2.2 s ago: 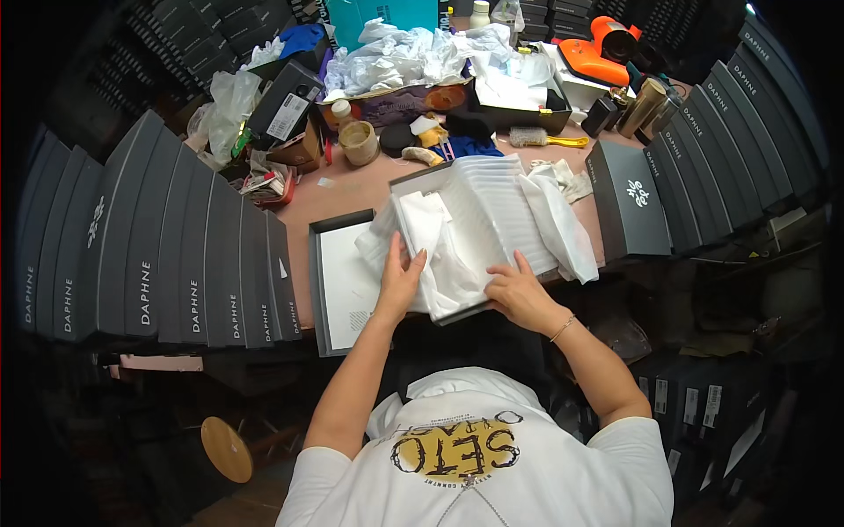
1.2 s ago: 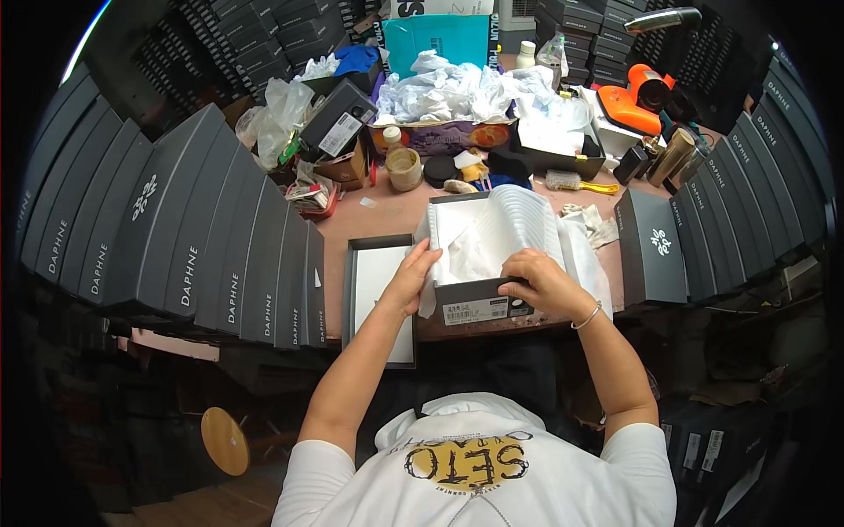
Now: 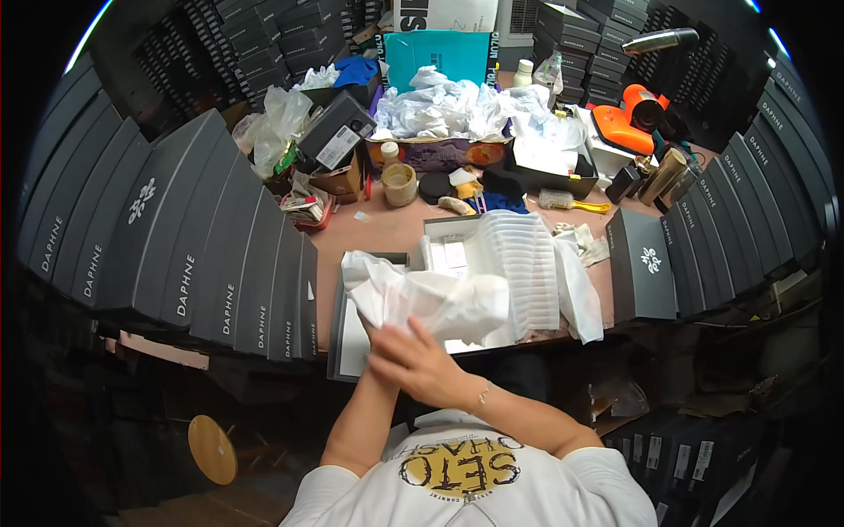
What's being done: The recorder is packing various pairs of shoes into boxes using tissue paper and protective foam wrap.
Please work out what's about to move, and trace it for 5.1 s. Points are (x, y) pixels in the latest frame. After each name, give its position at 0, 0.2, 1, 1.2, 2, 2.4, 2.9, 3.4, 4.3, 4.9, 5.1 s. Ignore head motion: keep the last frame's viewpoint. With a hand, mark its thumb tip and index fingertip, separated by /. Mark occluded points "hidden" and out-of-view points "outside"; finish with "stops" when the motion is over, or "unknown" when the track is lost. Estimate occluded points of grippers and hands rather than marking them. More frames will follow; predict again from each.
pink pointed shoe with rhinestone strap: hidden hidden (532, 268) (476, 301) (420, 359) (429, 286) (415, 292) (435, 317) (415, 345) (425, 352) (429, 367)
white tissue shoe bag: (429, 300) (410, 305) (462, 290) (471, 293) stops
crumpled tissue toe stuffing: hidden hidden (531, 249) (474, 275) (409, 350) (430, 277) (461, 283) (460, 289) (456, 298) stops
white foam toe insert: hidden hidden hidden hidden hidden hidden (409, 279) (435, 291) (476, 252) stops
left hand: (364, 292)/(383, 278) (329, 288)/(359, 266) (512, 333)/(502, 285) (457, 294)/(485, 296) (427, 380)/(433, 363) (432, 305)/(421, 278) (420, 307)/(411, 286) (449, 342)/(435, 306) (408, 360)/(418, 338) (448, 391)/(430, 357) (371, 336)/(383, 324)
right hand: (400, 369)/(381, 358) (492, 323)/(490, 307) (556, 308)/(560, 285) (514, 336)/(510, 316) (477, 330)/(474, 319) (481, 287)/(480, 279) (457, 291)/(457, 286) (440, 302)/(442, 291) (419, 355)/(411, 336) (410, 356)/(410, 344) (403, 372)/(403, 352)

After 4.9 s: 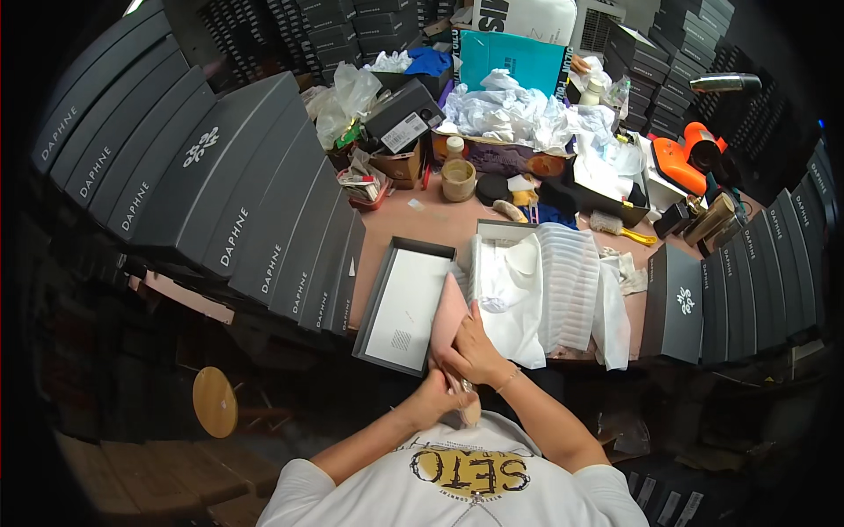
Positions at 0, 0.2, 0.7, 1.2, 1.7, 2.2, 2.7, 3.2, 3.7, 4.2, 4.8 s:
pink pointed shoe with rhinestone strap: (455, 348) (457, 363) (448, 354) (457, 367) (453, 358) (452, 357) (452, 352) (444, 358) (456, 351) (452, 349) (449, 331)
crumpled tissue toe stuffing: (496, 302) (496, 302) (496, 302) (496, 302) (496, 302) (503, 302) (495, 304) (446, 334) (458, 333) (451, 334) (455, 307)
white foam toe insert: (522, 258) (522, 258) (522, 258) (522, 258) (461, 355) (450, 341) (451, 334) (441, 343) hidden hidden hidden
left hand: (470, 390)/(458, 354) (407, 322)/(419, 312) (440, 354)/(446, 335) (460, 402)/(460, 370) (465, 405)/(463, 380) (452, 397)/(461, 384) (454, 388)/(465, 379) (450, 398)/(457, 383) (468, 393)/(467, 371) (469, 396)/(459, 365) (438, 370)/(454, 357)
right hand: (440, 349)/(442, 337) (430, 363)/(434, 343) (425, 344)/(432, 339) (511, 312)/(508, 298) (481, 373)/(475, 360) (502, 310)/(504, 294) (507, 288)/(508, 281) (464, 320)/(459, 285) (457, 345)/(454, 323) (441, 350)/(454, 331) (467, 319)/(481, 267)

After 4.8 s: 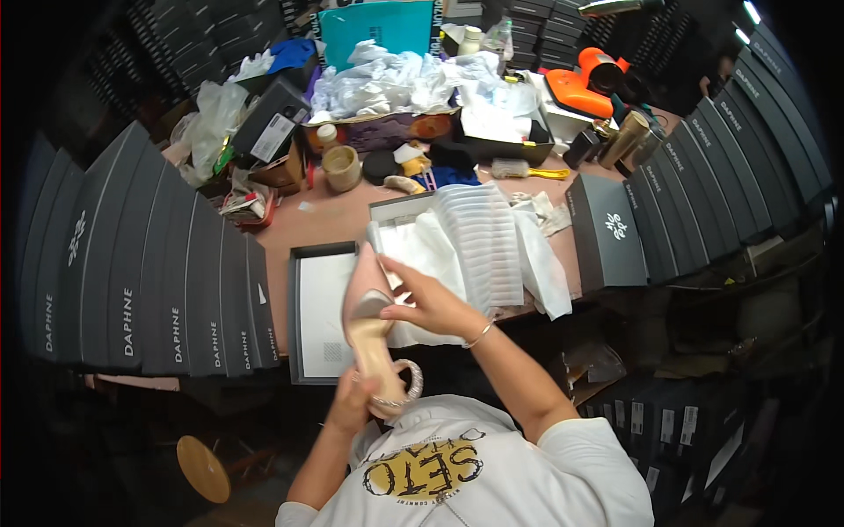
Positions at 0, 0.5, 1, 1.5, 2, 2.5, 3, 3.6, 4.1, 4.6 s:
pink pointed shoe with rhinestone strap: (372, 332) (307, 281) stops
pink pointed shoe with rhinestone strap: hidden hidden hidden hidden hidden (518, 253) (425, 321) (402, 353) (367, 321) (377, 330)
white tissue shoe bag: (542, 266) (565, 246) (402, 338) (395, 365) (434, 378) (389, 290) (427, 247) stops
crumpled tissue toe stuffing: (371, 304) (301, 265) stops
crumpled tissue toe stuffing: hidden hidden hidden hidden hidden (509, 247) (416, 300) (386, 334) (427, 261) (421, 269)
left hand: (373, 378)/(387, 358) (391, 325)/(370, 290) (366, 333)/(390, 312) (380, 381)/(390, 349) (413, 411)/(428, 370) (347, 326)/(336, 294) (403, 307)/(431, 304) (426, 402)/(383, 350) (382, 361)/(359, 321) (396, 371)/(356, 333)
right hand: (383, 318)/(382, 257) (569, 257)/(568, 249) (403, 289)/(421, 295) (403, 367)/(420, 362) (442, 349)/(421, 331) (554, 269)/(549, 278) (463, 324)/(454, 327) (394, 354)/(390, 320) (424, 270)/(421, 260) (393, 325)/(389, 320)

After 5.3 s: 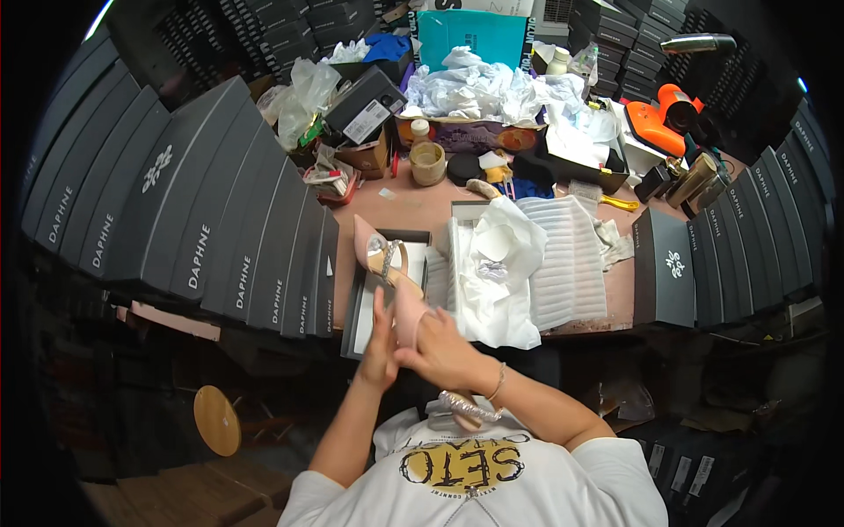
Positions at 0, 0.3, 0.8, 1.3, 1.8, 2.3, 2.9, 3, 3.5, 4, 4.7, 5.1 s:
pink pointed shoe with rhinestone strap: (429, 349) (406, 357) (419, 367) (422, 365) (441, 356) (448, 364) (430, 294) (424, 284) (415, 269) (420, 332) (420, 351) (425, 353)
white foam toe insert: (491, 241) (491, 241) (491, 241) (491, 241) (491, 241) (491, 241) (491, 241) (491, 241) (491, 241) (491, 241) (498, 240) (444, 329)
left hand: (408, 329)/(400, 304) (372, 304)/(383, 292) (383, 317)/(390, 296) (394, 316)/(396, 295) (430, 365)/(432, 340) (442, 372)/(441, 346) (396, 267)/(431, 266) (388, 259)/(423, 259) (376, 251)/(404, 247) (388, 315)/(427, 312) (423, 373)/(443, 360) (445, 396)/(453, 369)
right hand: (391, 348)/(405, 317) (370, 359)/(380, 321) (395, 398)/(394, 353) (392, 337)/(413, 293) (420, 339)/(443, 287) (433, 355)/(443, 318) (431, 294)/(427, 276) (427, 285)/(422, 272) (418, 264)/(413, 260) (443, 310)/(441, 298) (506, 257)/(504, 249) (459, 367)/(442, 351)

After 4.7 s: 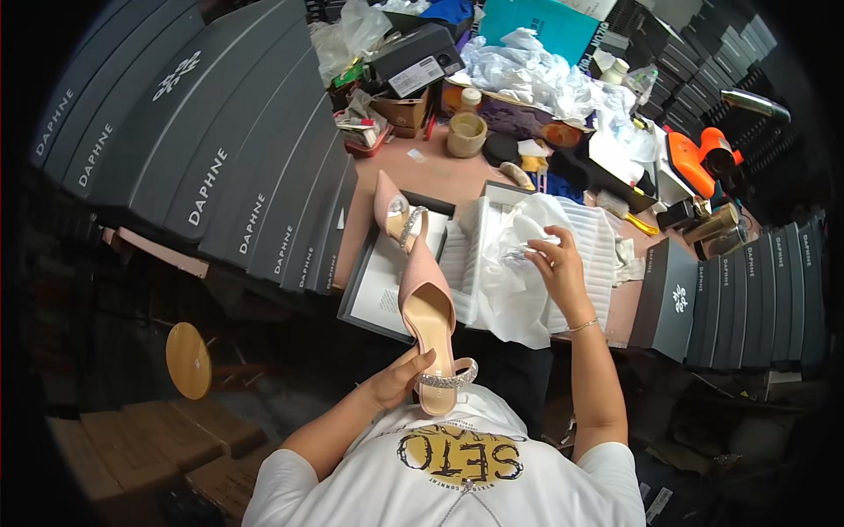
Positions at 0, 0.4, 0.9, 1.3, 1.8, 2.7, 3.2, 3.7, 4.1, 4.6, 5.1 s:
pink pointed shoe with rhinestone strap: (430, 329) (433, 332) (444, 334) (449, 322) (450, 334) (452, 320) (437, 277) (452, 273) (595, 289) (593, 299) (576, 320)
white tissue shoe bag: (525, 242) (525, 242) (525, 242) (525, 242) (525, 242) (525, 242) (525, 242) (525, 242) (525, 242) (519, 250) (580, 219)
crumpled tissue toe stuffing: (518, 254) (518, 254) (518, 254) (528, 238) (455, 307) (452, 294) (444, 254) (448, 241) hidden hidden hidden
white foam toe insert: (533, 233) (463, 313) (441, 316) (447, 303) hidden hidden hidden hidden hidden hidden hidden
left hand: (432, 355)/(450, 343) (448, 382)/(456, 353) (456, 379)/(457, 350) (459, 359)/(463, 336) (467, 376)/(463, 342) (462, 355)/(465, 335) (399, 269)/(467, 285) (417, 280)/(462, 276) (545, 231)/(546, 210) (542, 193)/(527, 186) (548, 209)/(560, 183)
right hand: (536, 252)/(536, 244) (467, 355)/(455, 335) (463, 340)/(455, 314) (522, 242)/(522, 231) (449, 312)/(445, 297) (460, 299)/(471, 264) (498, 284)/(505, 241) (464, 374)/(494, 280) (593, 332)/(572, 306) (608, 326)/(587, 295) (604, 377)/(579, 320)

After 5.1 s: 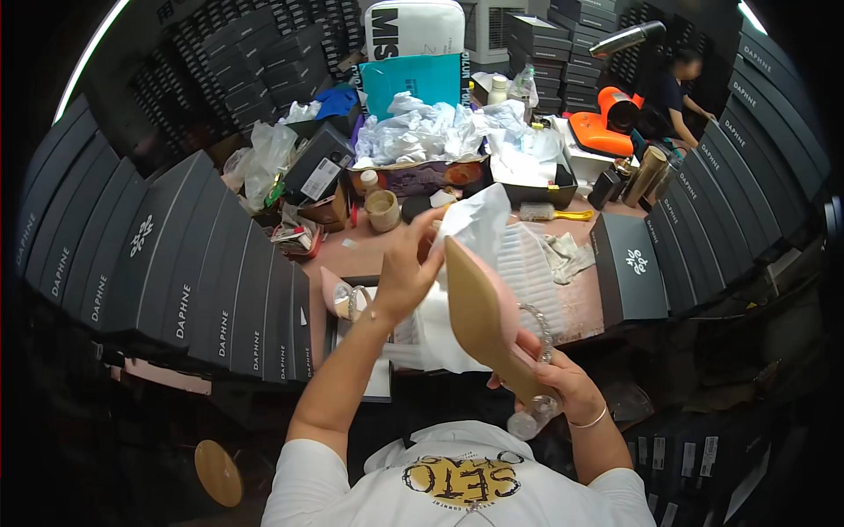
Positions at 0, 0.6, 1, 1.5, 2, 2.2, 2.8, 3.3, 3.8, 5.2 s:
pink pointed shoe with rhinestone strap: (346, 300) (346, 300) (346, 300) (346, 300) (346, 300) (346, 300) (347, 310) (484, 270) (561, 303) (478, 304)
pink pointed shoe with rhinestone strap: (491, 329) (451, 366) (450, 328) (460, 330) (481, 303) (487, 302) hidden hidden hidden hidden
white tissue shoe bag: (439, 339) (439, 339) (439, 339) (439, 339) (439, 339) (439, 339) (439, 339) (439, 339) (463, 225) (442, 278)
white tissue shoe bag: (468, 244) (424, 297) (420, 289) (434, 286) (456, 293) (466, 302) (540, 274) (533, 273) stops
left hand: (438, 248)/(438, 222) (382, 296)/(373, 270) (398, 264)/(397, 241) (454, 326)/(469, 303) (451, 360)/(460, 342) (504, 377)/(519, 360) (357, 329)/(337, 325) (420, 300)/(420, 278) (442, 254)/(445, 244) (453, 342)/(458, 319)
right hand: (535, 368)/(502, 328) (483, 403)/(463, 376) (478, 378)/(466, 346) (475, 383)/(470, 362) (485, 323)/(477, 314) (478, 331)/(474, 318) (522, 318)/(523, 310) (478, 331)/(492, 286) (583, 364)/(568, 306) (488, 317)/(475, 309)

